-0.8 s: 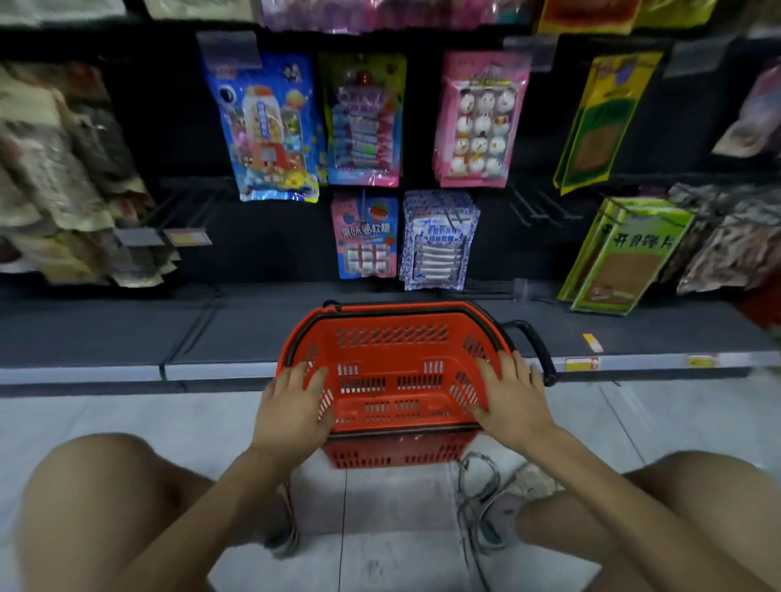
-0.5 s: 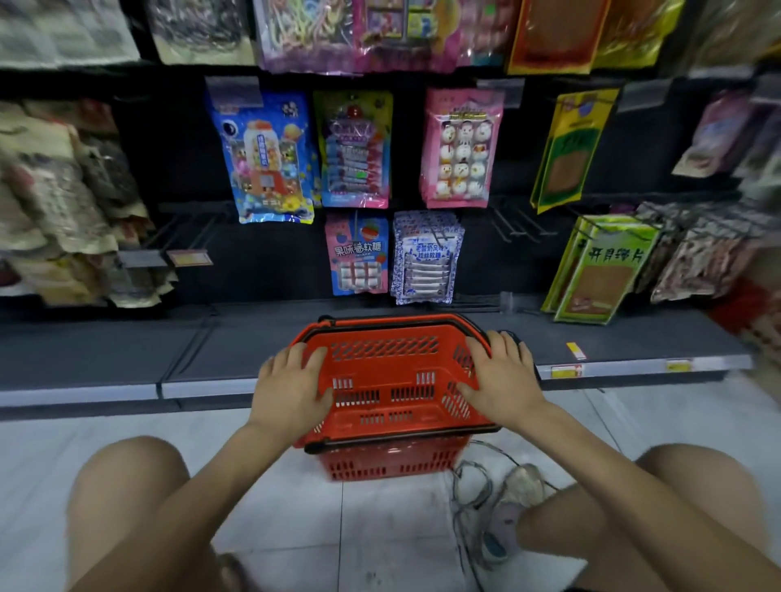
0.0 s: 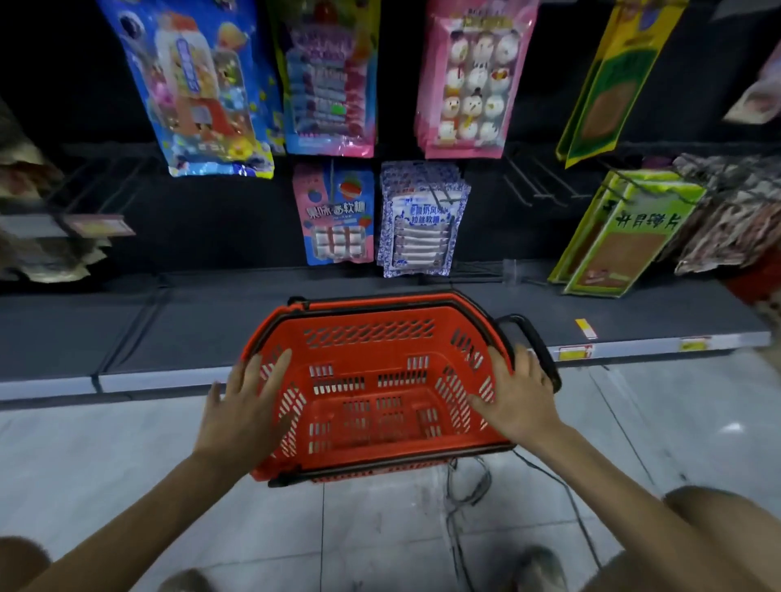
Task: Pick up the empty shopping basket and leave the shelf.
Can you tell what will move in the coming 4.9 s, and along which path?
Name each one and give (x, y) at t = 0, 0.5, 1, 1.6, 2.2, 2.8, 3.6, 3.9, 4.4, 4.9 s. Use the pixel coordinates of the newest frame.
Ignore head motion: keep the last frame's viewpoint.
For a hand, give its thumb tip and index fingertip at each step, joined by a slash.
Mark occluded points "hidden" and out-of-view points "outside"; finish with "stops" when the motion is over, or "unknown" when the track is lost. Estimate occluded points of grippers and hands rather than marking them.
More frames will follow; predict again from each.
red plastic shopping basket: (384, 388) (380, 377) (348, 423) outside hidden hidden hidden hidden hidden hidden
left hand: (297, 426)/(281, 351) (276, 395)/(261, 344) (203, 430)/(176, 443) unknown
right hand: (468, 395)/(496, 346) (488, 373)/(514, 343) (473, 394)/(498, 387) outside unknown

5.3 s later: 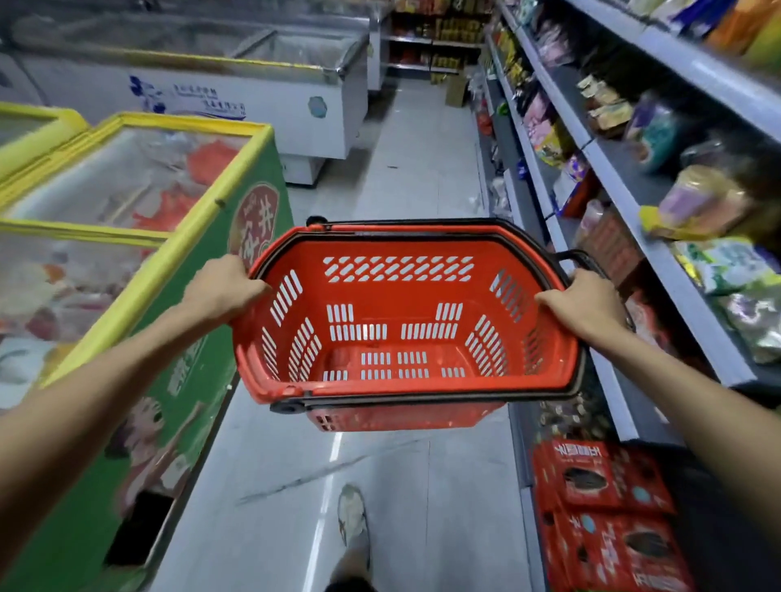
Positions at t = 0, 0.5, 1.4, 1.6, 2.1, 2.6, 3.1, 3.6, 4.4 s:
red plastic shopping basket: (405, 322) (383, 192) (396, 96) (399, 80) (421, 67) (432, 75) (429, 94) (429, 135) (427, 145)
left hand: (273, 289)/(254, 300) (292, 160)/(282, 169) (341, 79)/(332, 87) (347, 66)/(341, 71) (377, 54)/(370, 55) (394, 67)/(386, 66) (397, 88)/(391, 90) (401, 130)/(396, 132) (405, 138)/(403, 140)
right hand: (535, 298)/(556, 301) (476, 183)/(495, 183) (454, 92)/(461, 91) (451, 76)/(460, 77) (464, 66)/(471, 67) (467, 74)/(476, 76) (463, 95)/(469, 96) (457, 139)/(461, 139) (452, 149)/(458, 153)

